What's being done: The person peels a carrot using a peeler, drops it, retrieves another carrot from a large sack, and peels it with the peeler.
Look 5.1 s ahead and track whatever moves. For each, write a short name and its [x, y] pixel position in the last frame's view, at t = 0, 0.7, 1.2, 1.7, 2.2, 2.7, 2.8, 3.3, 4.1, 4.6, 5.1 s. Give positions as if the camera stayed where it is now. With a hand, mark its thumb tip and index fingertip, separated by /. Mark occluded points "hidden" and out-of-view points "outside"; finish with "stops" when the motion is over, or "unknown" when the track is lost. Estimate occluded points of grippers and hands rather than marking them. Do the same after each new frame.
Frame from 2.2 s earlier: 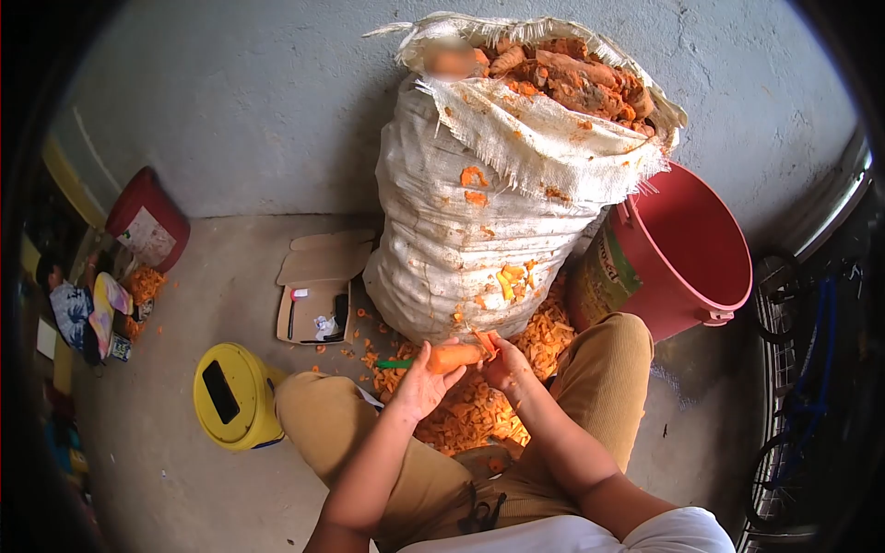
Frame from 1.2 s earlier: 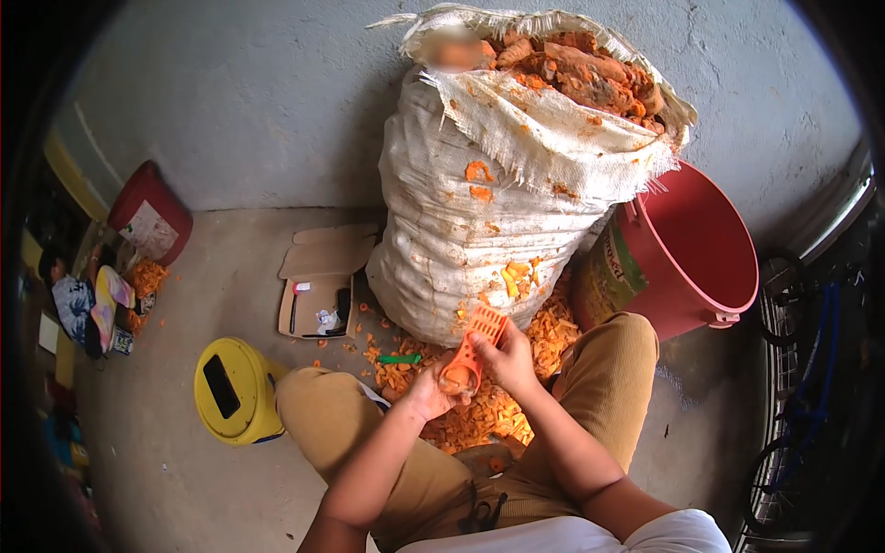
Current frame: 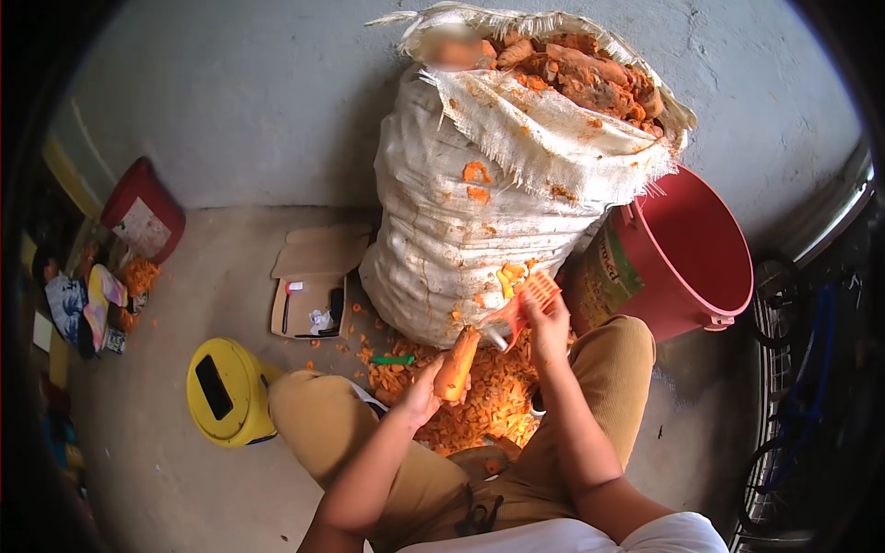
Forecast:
orange carrot: [456, 364] [458, 377] [459, 374] [456, 376] [463, 373] [455, 373] [457, 381] [451, 381] [456, 381] [460, 386] [460, 388]
orange plastic peeler: [520, 308] [493, 328] [490, 327] [492, 329] [505, 323] [517, 310] [493, 330] [492, 332] [519, 319] [503, 330] [507, 323]
left hand: [438, 354]/[467, 364] [446, 358]/[460, 366] [450, 360]/[449, 360] [443, 360]/[449, 360] [444, 363]/[452, 362] [437, 357]/[462, 375] [439, 359]/[470, 378] [438, 360]/[471, 374] [442, 368]/[476, 385] stops
right hand: [526, 294]/[530, 287] [494, 318]/[503, 305] [491, 319]/[502, 305] [499, 314]/[509, 303] [502, 311]/[511, 304] [522, 298]/[527, 287] [497, 313]/[500, 302] [495, 316]/[503, 304] [525, 301]/[526, 292] [511, 310]/[518, 297] [513, 307]/[518, 293]

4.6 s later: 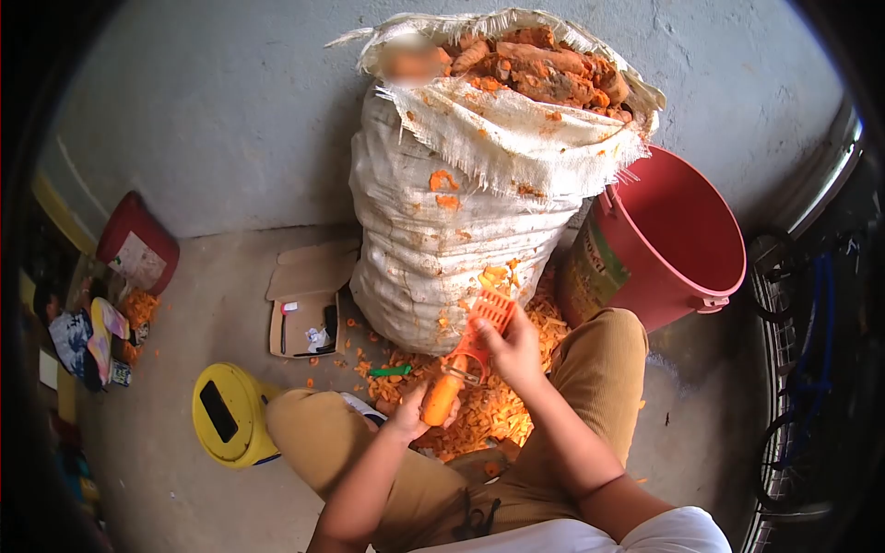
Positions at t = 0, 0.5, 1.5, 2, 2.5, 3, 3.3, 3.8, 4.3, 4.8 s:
orange plastic peeler: [480, 335] [485, 327] [505, 313] [489, 324] [451, 358] [478, 328] [457, 351] [457, 349] [448, 362] [521, 300]
left hand: [425, 372]/[460, 387] [426, 377]/[460, 392] [447, 388]/[459, 373] [446, 384]/[454, 365] [423, 363]/[446, 361] [425, 362]/[453, 366] [423, 362]/[447, 363] [426, 361]/[451, 367] [427, 362]/[449, 365] [429, 370]/[451, 379]
right hand: [485, 314]/[493, 300] [489, 311]/[495, 295] [511, 299]/[512, 296] [489, 309]/[493, 304] [453, 342]/[454, 329] [479, 315]/[486, 305] [459, 337]/[464, 321] [460, 331]/[466, 321] [446, 345]/[455, 334] [530, 289]/[536, 283]

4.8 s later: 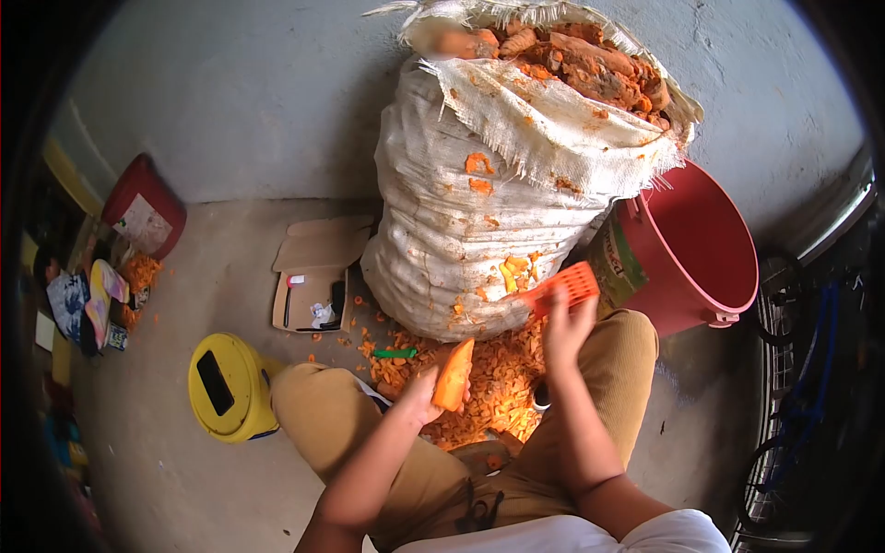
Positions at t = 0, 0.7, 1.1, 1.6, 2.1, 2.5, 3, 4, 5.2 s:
orange carrot: [454, 375] [454, 370] [450, 371] [453, 370] [460, 367] [452, 369] [445, 355] [462, 369] [450, 370]
orange plastic peeler: [550, 294] [539, 299] [466, 350] [470, 349] [508, 314] [497, 326] [468, 350] [505, 311] [484, 341]
left hand: [445, 358]/[466, 368] [438, 347]/[468, 363] [436, 339]/[462, 340] [437, 346]/[462, 346] [445, 347]/[473, 361] [435, 346]/[469, 353] [431, 339]/[457, 337] [447, 347]/[475, 358] [439, 350]/[465, 352]
right hand: [561, 284]/[567, 279] [549, 286]/[553, 279] [468, 338]/[477, 319] [472, 335]/[482, 325] [514, 302]/[524, 296] [500, 312]/[505, 299] [470, 339]/[476, 320] [509, 295]/[514, 290] [488, 328]/[492, 314]

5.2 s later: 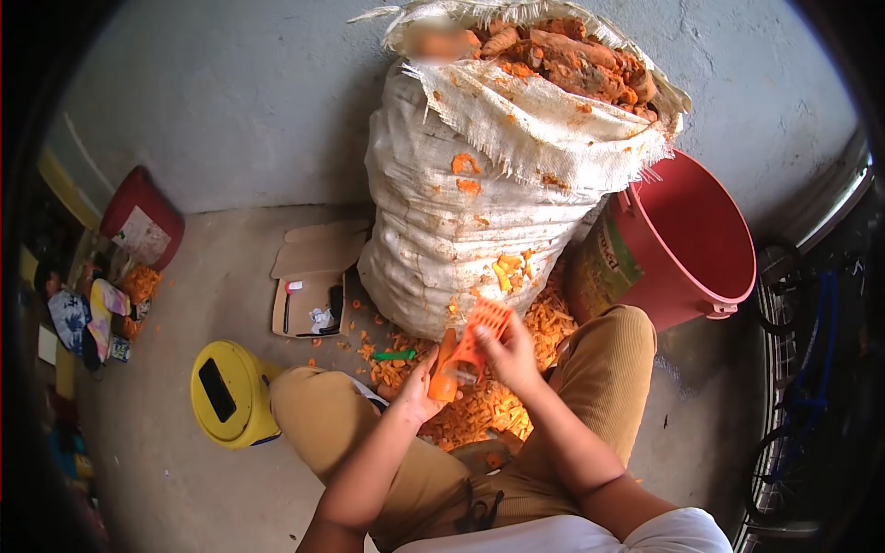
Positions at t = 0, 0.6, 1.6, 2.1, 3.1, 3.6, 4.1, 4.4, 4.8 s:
orange plastic peeler: [476, 340] [523, 297] [541, 286] [475, 331] [514, 299] [519, 292] [456, 349] [521, 297] [490, 315]
right hand: [478, 327]/[482, 313] [530, 283]/[534, 274] [541, 279]/[546, 271] [476, 328]/[480, 306] [516, 293]/[528, 274] [516, 290]/[528, 274] [458, 346]/[462, 322] [517, 294]/[529, 278] [489, 312]/[498, 295]

